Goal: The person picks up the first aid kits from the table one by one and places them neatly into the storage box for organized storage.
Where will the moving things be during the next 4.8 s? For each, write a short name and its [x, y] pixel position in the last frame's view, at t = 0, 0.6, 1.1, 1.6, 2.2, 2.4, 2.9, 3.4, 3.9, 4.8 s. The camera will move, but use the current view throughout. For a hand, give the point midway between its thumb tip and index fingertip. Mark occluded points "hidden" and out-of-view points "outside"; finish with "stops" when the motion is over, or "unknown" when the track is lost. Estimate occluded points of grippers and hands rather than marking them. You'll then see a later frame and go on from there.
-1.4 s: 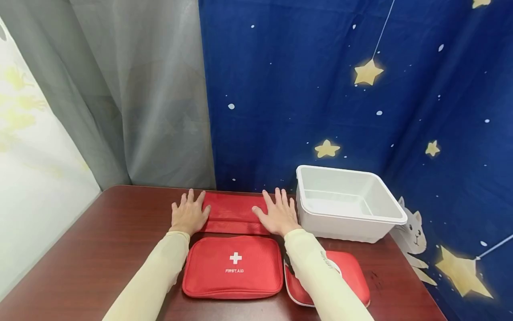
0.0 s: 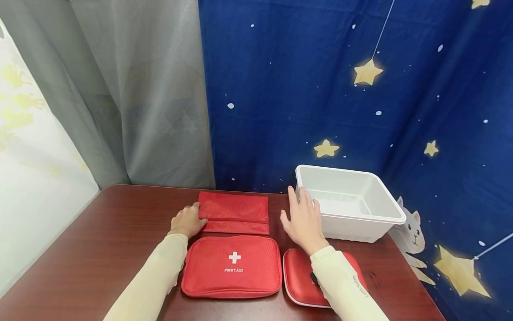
left hand: [197, 213] [198, 213] [198, 212] [198, 213] [199, 217] [199, 215] [194, 208] [204, 207] [205, 205] [208, 200]
right hand: [282, 199] [296, 205] [315, 209] [327, 213] [347, 219] [351, 220] [353, 221] [354, 221] [358, 218] [362, 219]

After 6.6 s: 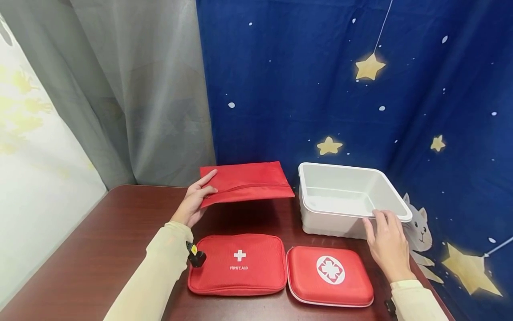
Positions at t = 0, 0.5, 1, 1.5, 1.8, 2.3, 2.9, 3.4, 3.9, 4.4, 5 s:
flat red zip pouch: [245, 183] [256, 180] [272, 181] [286, 182] [295, 185] [304, 184] [311, 184] [311, 187] [316, 189] [336, 203] [336, 203]
left hand: [211, 180] [222, 176] [238, 176] [254, 176] [265, 175] [276, 172] [288, 173] [287, 174] [294, 176] [273, 177] [254, 180]

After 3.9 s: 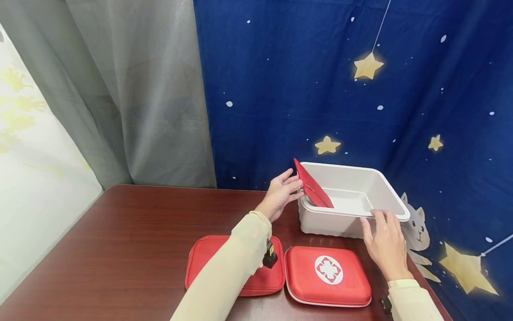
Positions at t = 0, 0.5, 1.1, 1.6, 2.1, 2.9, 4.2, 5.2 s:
flat red zip pouch: [314, 189] [334, 203] stops
soft red first aid bag with white cross: [258, 277] [258, 277] [258, 277] [258, 277] [258, 277] [258, 277] [258, 277] [235, 263]
left hand: [292, 176] [271, 176] [252, 180] [238, 186] [225, 190] [213, 204] [214, 239] [217, 233]

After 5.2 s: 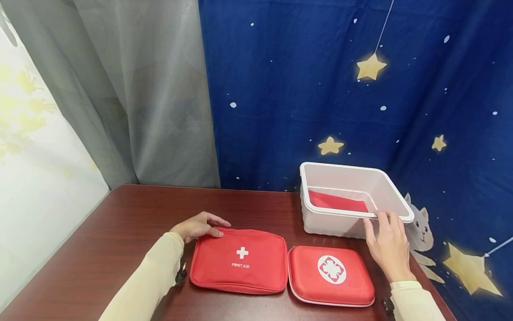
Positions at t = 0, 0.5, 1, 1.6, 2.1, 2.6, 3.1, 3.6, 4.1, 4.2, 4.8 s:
soft red first aid bag with white cross: [240, 260] [240, 260] [242, 259] [242, 258] [240, 252] [243, 237] [246, 228] [260, 208] [276, 201] [279, 201] [288, 195]
left hand: [221, 232] [221, 229] [224, 232] [225, 230] [222, 224] [222, 212] [222, 204] [229, 190] [242, 186] [245, 186] [253, 182]

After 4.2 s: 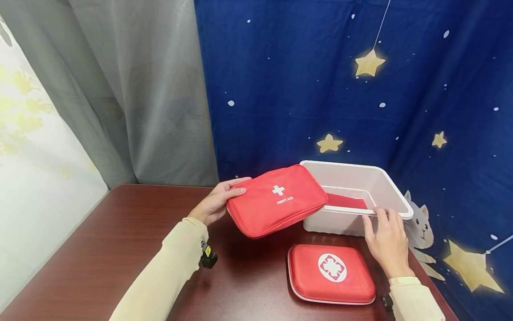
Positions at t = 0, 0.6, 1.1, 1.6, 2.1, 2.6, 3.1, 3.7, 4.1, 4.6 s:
soft red first aid bag with white cross: [277, 200] [287, 193] [292, 191] [297, 187] [306, 186] [311, 185] [315, 185] stops
left hand: [243, 184] [251, 180] [255, 178] [260, 170] [269, 168] [275, 170] [278, 170] [274, 176] [266, 182] [269, 194]

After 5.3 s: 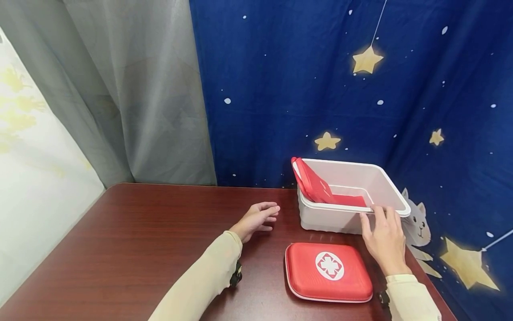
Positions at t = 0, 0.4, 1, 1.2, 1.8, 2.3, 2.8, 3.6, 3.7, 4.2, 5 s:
left hand: [274, 207] [280, 215] [289, 230] [290, 236] [296, 247] [298, 252] [300, 253] [298, 257] [298, 257] [299, 256] [300, 240]

